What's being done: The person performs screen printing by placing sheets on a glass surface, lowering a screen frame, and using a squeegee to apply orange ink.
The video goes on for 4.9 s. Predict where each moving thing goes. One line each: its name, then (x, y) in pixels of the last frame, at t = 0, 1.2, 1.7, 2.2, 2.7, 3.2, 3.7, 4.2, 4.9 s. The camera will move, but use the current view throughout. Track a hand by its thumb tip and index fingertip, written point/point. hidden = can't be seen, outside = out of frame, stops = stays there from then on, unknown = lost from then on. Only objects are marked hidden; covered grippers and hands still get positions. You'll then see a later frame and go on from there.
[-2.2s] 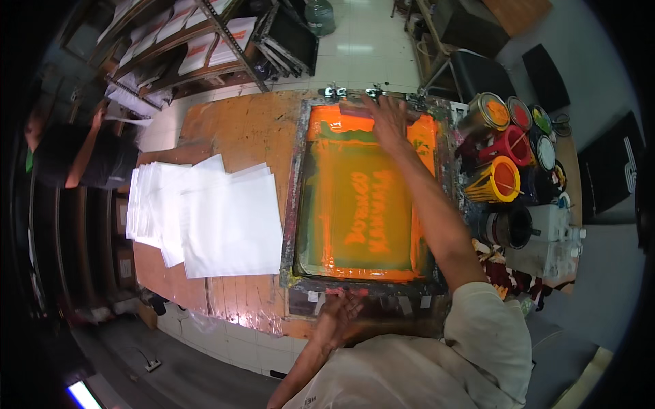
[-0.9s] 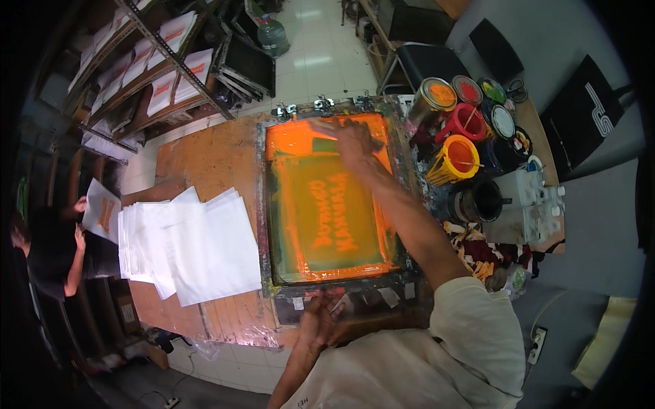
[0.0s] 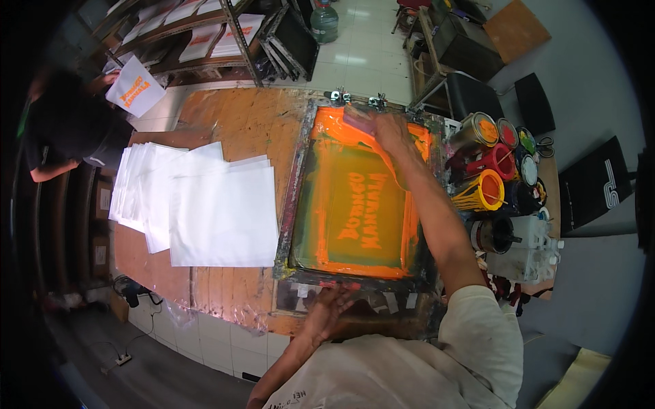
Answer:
wooden squeegee: (375, 127) (363, 121) (380, 151) (368, 146) (374, 262) (402, 201) (440, 122) (431, 103) (425, 89)
screen printing frame with orange ink: (360, 194) (361, 193) (361, 193) (361, 194) (367, 199) (382, 188) (401, 158) (369, 128) (368, 135)
left hand: (335, 284)/(341, 285) (335, 287)/(341, 287) (336, 288)/(341, 286) (334, 284)/(338, 285) (343, 284)/(347, 278) outside (353, 350)/(346, 356) (292, 351)/(285, 357) (272, 237)/(263, 235)
right hand: (378, 125)/(368, 114) (364, 125)/(349, 103) (382, 161)/(366, 135) (371, 151)/(354, 127) (362, 272)/(358, 245) (380, 205)/(402, 170) (399, 117)/(428, 110) (404, 97)/(430, 77) (416, 94)/(433, 77)

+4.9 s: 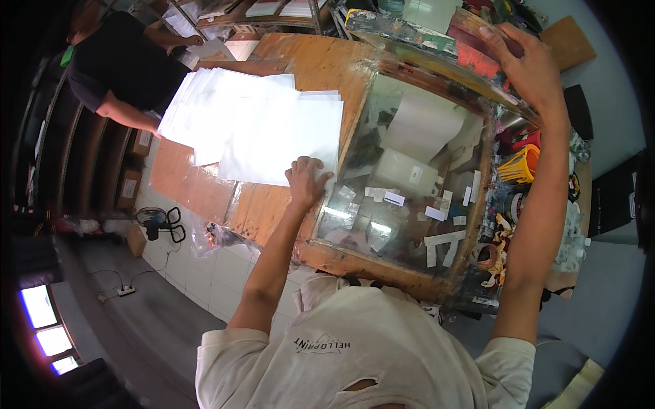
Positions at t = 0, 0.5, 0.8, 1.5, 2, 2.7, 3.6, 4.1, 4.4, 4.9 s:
screen printing frame with orange ink: (445, 63) (461, 58) (474, 65) (486, 72) (486, 78) (472, 77) (483, 82) (482, 82) (475, 80) (483, 89)
white sheet: (281, 141) (311, 144) (334, 143) (401, 145) (413, 150) (413, 154) stops
left hand: (326, 169)/(317, 166) (374, 171)/(369, 151) (405, 176)/(403, 152) (437, 186)/(437, 163) (425, 218)/(429, 192) (419, 227)/(426, 203) stops
right hand: (484, 33)/(494, 35) (479, 15)/(499, 37) (493, 29)/(499, 45) (487, 23)/(494, 51) (500, 24)/(500, 25) (487, 12)/(493, 33) (497, 26)/(496, 41) (497, 27)/(497, 44) (490, 19)/(495, 45) (488, 22)/(501, 51)

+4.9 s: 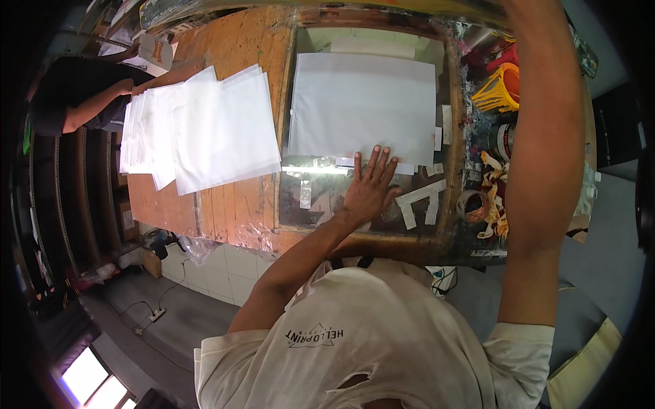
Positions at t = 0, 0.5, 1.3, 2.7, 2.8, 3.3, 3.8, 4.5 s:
wooden squeegee: hidden hidden outside (378, 36) (378, 30) (377, 154) outside hidden
screen printing frame with orange ink: (384, 5) (348, 2) (379, 42) (366, 96) (365, 96) (363, 88) (372, 41) outside
white sheet: (363, 108) (365, 108) (367, 111) hidden hidden hidden (366, 117) (220, 120)
left hand: (399, 190)/(395, 159) (394, 188)/(392, 158) (389, 177)/(376, 139) (328, 191)/(335, 197) (328, 190)/(336, 198) (330, 178)/(334, 185) (297, 89)/(298, 96) (191, 125)/(182, 127)
right hand: outside outside outside (378, 42)/(360, 17) (381, 34)/(361, 11) (381, 162)/(354, 127) (335, 3)/outside unknown

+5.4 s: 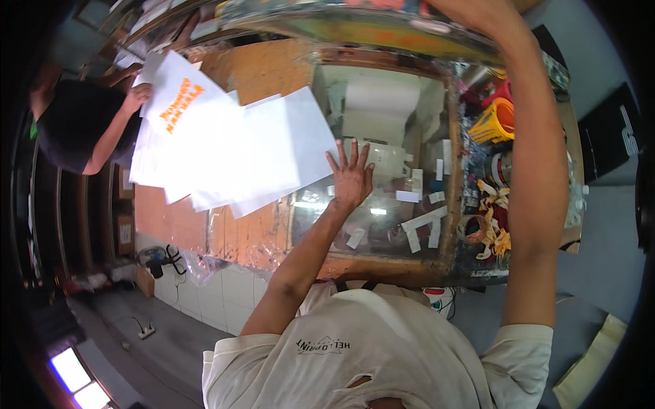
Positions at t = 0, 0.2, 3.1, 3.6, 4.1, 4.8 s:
screen printing frame with orange ink: (389, 29) (408, 27) hidden hidden (390, 47) (386, 122)
white sheet: (281, 151) (286, 149) (373, 143) (373, 141) (376, 141) hidden
left hand: (370, 164)/(363, 144) (340, 166)/(321, 147) (403, 214)/(398, 184) (405, 213)/(399, 184) (402, 214)/(397, 184) (333, 208)/(345, 199)

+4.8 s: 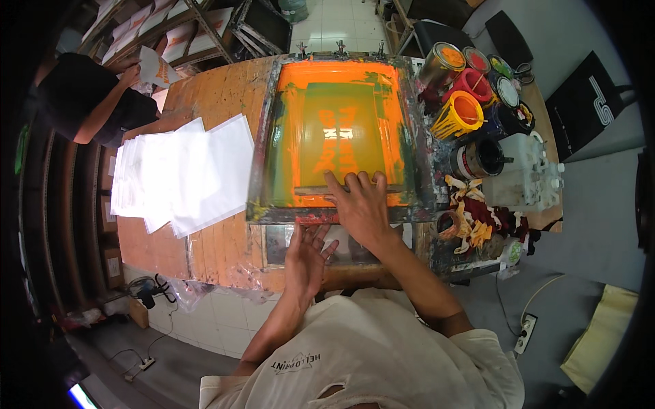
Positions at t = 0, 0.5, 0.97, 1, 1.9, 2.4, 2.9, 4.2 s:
wooden squeegee: (348, 190) (350, 198) (343, 117) (343, 111) (347, 160) (334, 112) hidden hidden
screen printing frame with orange ink: (340, 133) (338, 139) (338, 137) (338, 137) (334, 133) (333, 108) (323, 29) (311, 32)
white sheet: hidden hidden hidden hidden hidden (338, 179) (335, 142) (141, 95)
white sheet: (210, 176) (210, 176) (210, 176) (210, 176) (210, 176) (210, 176) (210, 176) (290, 167)
left hand: (297, 223)/(310, 213) (308, 222)/(319, 225) (311, 221)/(319, 226) (311, 221)/(319, 227) (310, 217)/(317, 225) (274, 167)/(291, 158) (279, 149)/(275, 155) (352, 179)/(353, 174)
right hand: (335, 191)/(329, 166) (350, 200)/(330, 175) (344, 119)/(328, 98) (343, 113)/(328, 92) (351, 167)/(325, 141) (315, 124)/(326, 80) outside outside

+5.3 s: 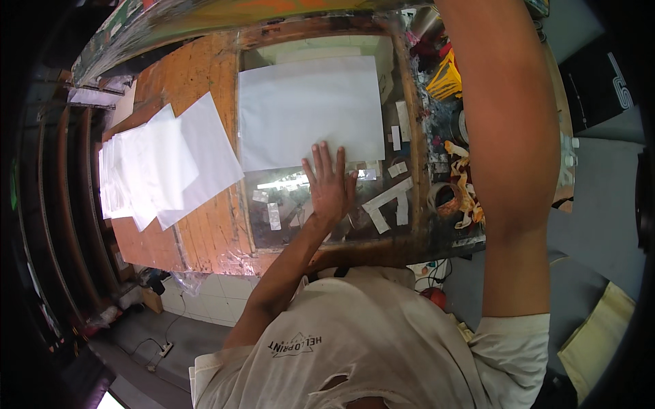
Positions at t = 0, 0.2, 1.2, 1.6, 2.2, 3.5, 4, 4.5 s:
screen printing frame with orange ink: (276, 10) (267, 18) (256, 25) (255, 20) (257, 17) (263, 29) (305, 16) (282, 17)
left hand: (356, 172)/(340, 145) (362, 183)/(346, 154) (361, 192)/(352, 162) stops

